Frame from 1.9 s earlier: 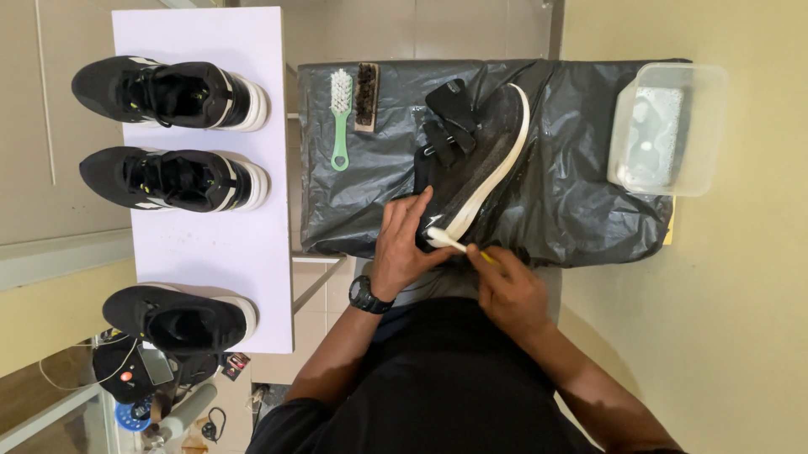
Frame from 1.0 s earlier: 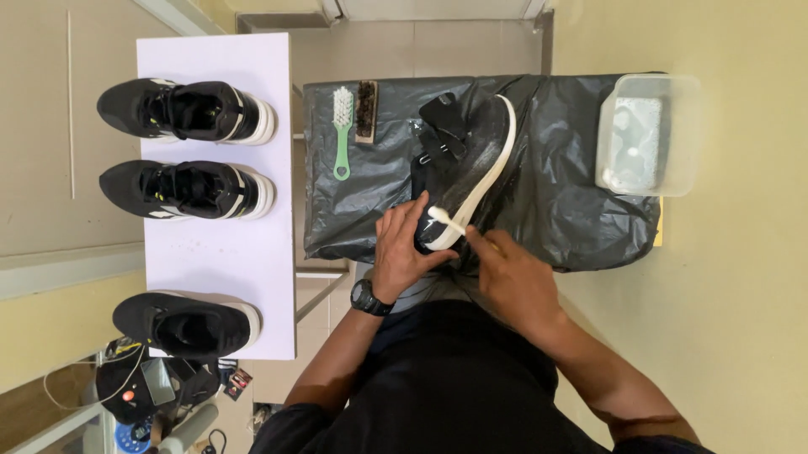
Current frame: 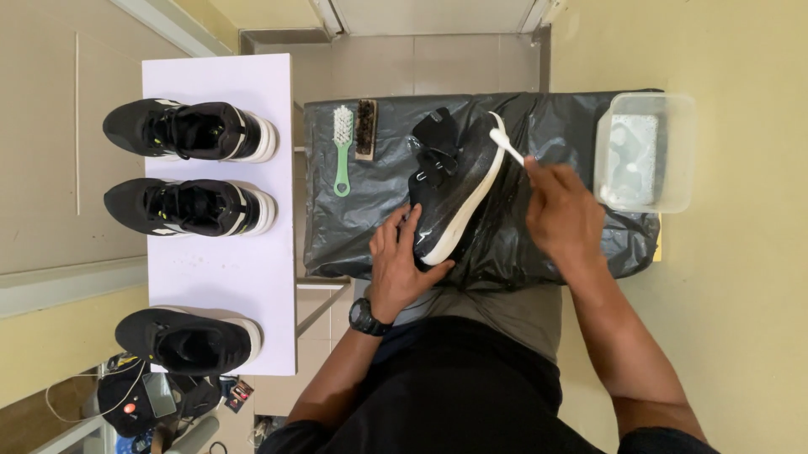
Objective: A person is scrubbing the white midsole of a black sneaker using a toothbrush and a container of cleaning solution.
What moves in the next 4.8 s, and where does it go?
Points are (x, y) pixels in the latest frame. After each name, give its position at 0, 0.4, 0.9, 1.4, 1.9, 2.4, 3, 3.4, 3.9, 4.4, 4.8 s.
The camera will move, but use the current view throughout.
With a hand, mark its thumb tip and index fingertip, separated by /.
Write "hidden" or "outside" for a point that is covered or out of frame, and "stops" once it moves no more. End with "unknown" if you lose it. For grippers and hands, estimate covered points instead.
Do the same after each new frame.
black sneaker with white midsole and raised tongue: (457, 187) (461, 182) (454, 183) (444, 195) (432, 202) stops
white and yellow toothbrush: (523, 160) (496, 226) (562, 232) (568, 237) (490, 231) (513, 178) (497, 209) (500, 201) (514, 171) (474, 223) (492, 207)
left hand: (453, 263)/(417, 204) (462, 241)/(458, 187) (447, 244)/(445, 189) (422, 257)/(436, 201) (427, 240)/(417, 206) (425, 238)/(419, 211) stops
right hand: (538, 185)/(526, 166) (507, 243)/(498, 226) (554, 236)/(572, 216) (560, 244)/(580, 222) (493, 243)/(491, 231) (521, 189)/(518, 187) (509, 221)/(502, 222) (513, 210)/(508, 217) (522, 180)/(521, 181) (487, 235)/(479, 228) (504, 218)/(497, 218)

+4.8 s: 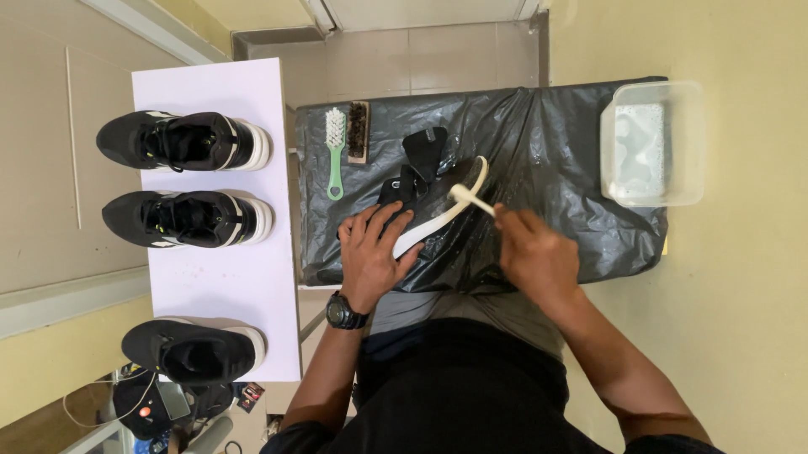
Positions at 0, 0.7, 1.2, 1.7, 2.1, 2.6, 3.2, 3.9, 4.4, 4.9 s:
black sneaker with white midsole and raised tongue: (427, 203) (426, 203) (427, 204) (426, 202) (426, 203) (427, 202) (423, 201) (473, 162) (466, 161) (466, 160)
white and yellow toothbrush: (491, 211) (495, 206) (477, 222) (512, 175) (488, 212) (490, 208) (514, 173) (529, 181) (456, 245) (495, 214)
left hand: (422, 240)/(413, 214) (423, 239)/(410, 214) (423, 240)/(410, 214) (422, 239)/(410, 212) (423, 240)/(410, 213) (422, 240)/(410, 214) (398, 252)/(373, 215) (455, 220)/(437, 205) (446, 226)/(424, 187) (441, 228)/(419, 188)
right hand: (504, 222)/(497, 222) (506, 219)/(500, 215) (491, 232)/(479, 226) (519, 183)/(517, 179) (498, 224)/(492, 216) (504, 219)/(494, 216) (521, 183)/(521, 179) (535, 195)/(533, 187) (468, 256)/(457, 246) (505, 229)/(498, 219)

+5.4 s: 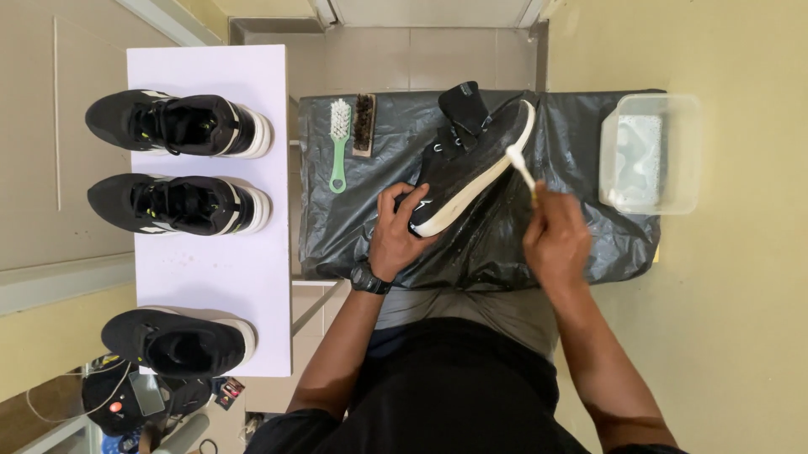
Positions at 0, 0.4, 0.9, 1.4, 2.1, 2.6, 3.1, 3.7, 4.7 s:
white and yellow toothbrush: (530, 184) (462, 243) (490, 216) (475, 223) (454, 246) (518, 190) (467, 230) (489, 208) (446, 243)
left hand: (439, 226)/(427, 182) (440, 226)/(425, 183) (441, 227)/(425, 183) (437, 227)/(424, 182) (442, 228)/(424, 184) (436, 230)/(425, 184) (445, 232)/(418, 179) (447, 237)/(415, 180) (443, 234)/(403, 175)
right hand: (539, 202)/(535, 190) (474, 256)/(464, 245) (502, 234)/(495, 217) (487, 244)/(480, 223) (464, 257)/(456, 245) (527, 205)/(523, 193) (478, 244)/(472, 230) (499, 223)/(493, 208) (456, 254)/(448, 239)

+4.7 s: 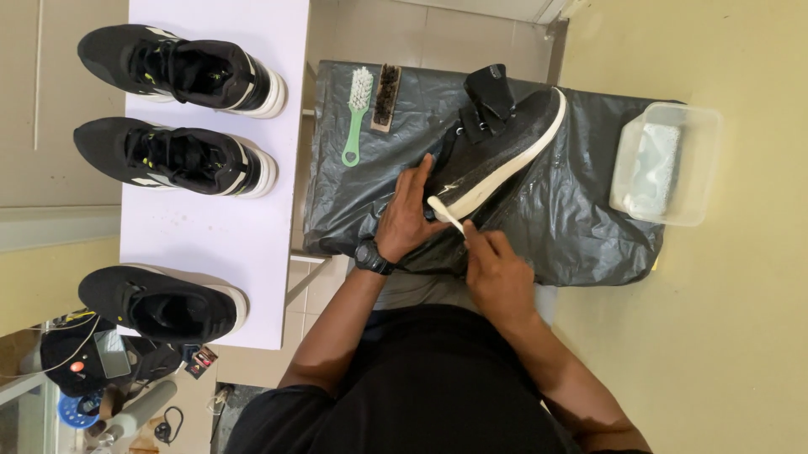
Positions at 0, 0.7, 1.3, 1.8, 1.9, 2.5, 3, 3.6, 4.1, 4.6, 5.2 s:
black sneaker with white midsole and raised tongue: (495, 146) (496, 146) (493, 147) (493, 147) (493, 147) (492, 147) (494, 148) (494, 151) (513, 156) (505, 156) (502, 159)
white and yellow toothbrush: (462, 230) (485, 209) (471, 215) (473, 213) (460, 220) (463, 216) (452, 222) (487, 211) (535, 206) (512, 219) (502, 221)
left hand: (457, 221)/(426, 155) (458, 218)/(425, 154) (460, 220)/(423, 154) (458, 221)/(421, 154) (457, 219)/(422, 154) (456, 221)/(408, 158) (455, 221)/(409, 161) (455, 228)/(418, 164) (456, 231)/(452, 169) (455, 225)/(475, 212) (458, 234)/(471, 210)
right hand: (471, 242)/(465, 226) (490, 225)/(488, 208) (476, 229)/(475, 214) (481, 227)/(477, 210) (471, 236)/(464, 219) (475, 236)/(464, 211) (463, 242)/(452, 217) (500, 228)/(490, 206) (541, 223)/(545, 202) (513, 232)/(515, 230) (506, 240)/(507, 241)

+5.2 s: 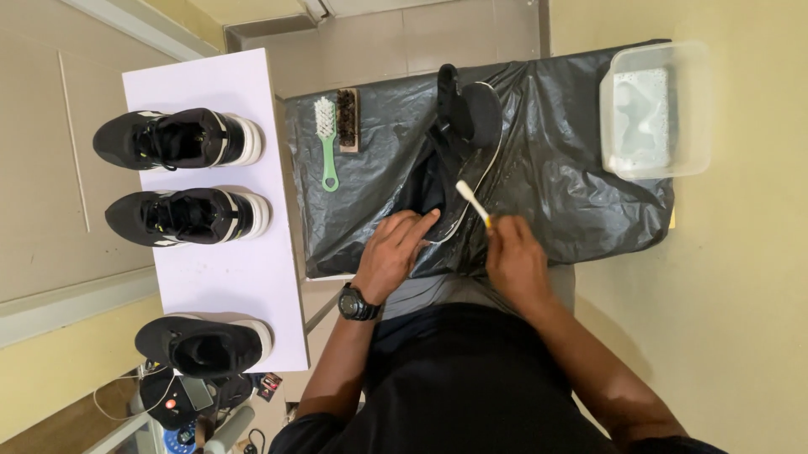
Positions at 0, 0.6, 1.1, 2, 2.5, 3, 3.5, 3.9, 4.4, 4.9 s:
black sneaker with white midsole and raised tongue: (457, 156) (454, 162) (440, 156) (441, 155) stops
white and yellow toothbrush: (484, 214) (655, 140) (648, 122) (537, 212) (468, 192) (474, 206) (472, 182) (480, 213) (476, 248) (488, 218)
left hand: (432, 239)/(437, 213) (412, 228)/(447, 228) (429, 232)/(458, 213) (452, 236)/(437, 233) (444, 234)/(434, 244) (441, 231)/(431, 241) (440, 230)/(429, 240) (435, 223)/(432, 239) (432, 220)/(433, 237) (424, 238)/(438, 224)
right hand: (492, 233)/(494, 233) (670, 181)/(661, 151) (669, 159)/(654, 130) (547, 235)/(542, 215) (487, 205)/(471, 196) (493, 219)/(475, 213) (497, 192)/(475, 188) (500, 229)/(482, 225) (490, 260)/(478, 253) (498, 235)/(489, 225)

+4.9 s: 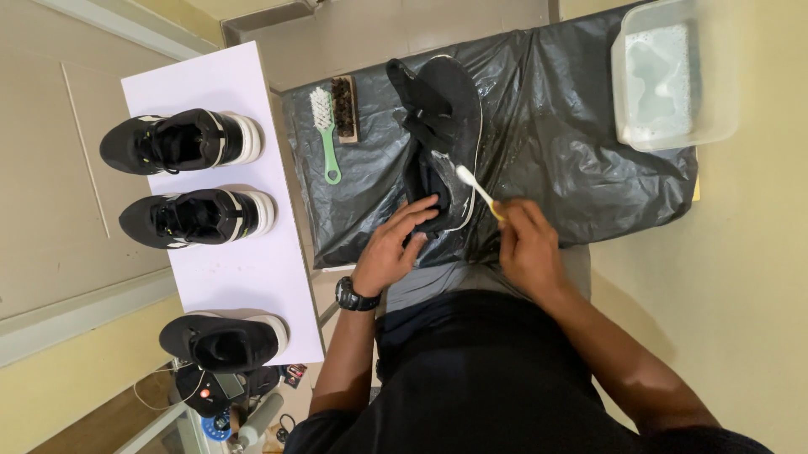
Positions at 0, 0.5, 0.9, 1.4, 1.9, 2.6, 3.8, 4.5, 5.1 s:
white and yellow toothbrush: (491, 203) (473, 245) (496, 227) (492, 216) (488, 216) (480, 216) (494, 213) (475, 216) (486, 239)
left hand: (424, 229)/(438, 214) (428, 225)/(438, 214) (426, 222)/(437, 220) (428, 205)/(428, 214) (429, 202)/(431, 210) (427, 201)/(428, 213) (432, 195)/(431, 205) stops
right hand: (503, 220)/(493, 211) (480, 261)/(479, 255) (503, 233)/(506, 235) (506, 219)/(494, 216) (501, 220)/(491, 219) (484, 217)/(483, 220) (503, 212)/(499, 219) (483, 215)/(479, 219) (493, 241)/(492, 243)

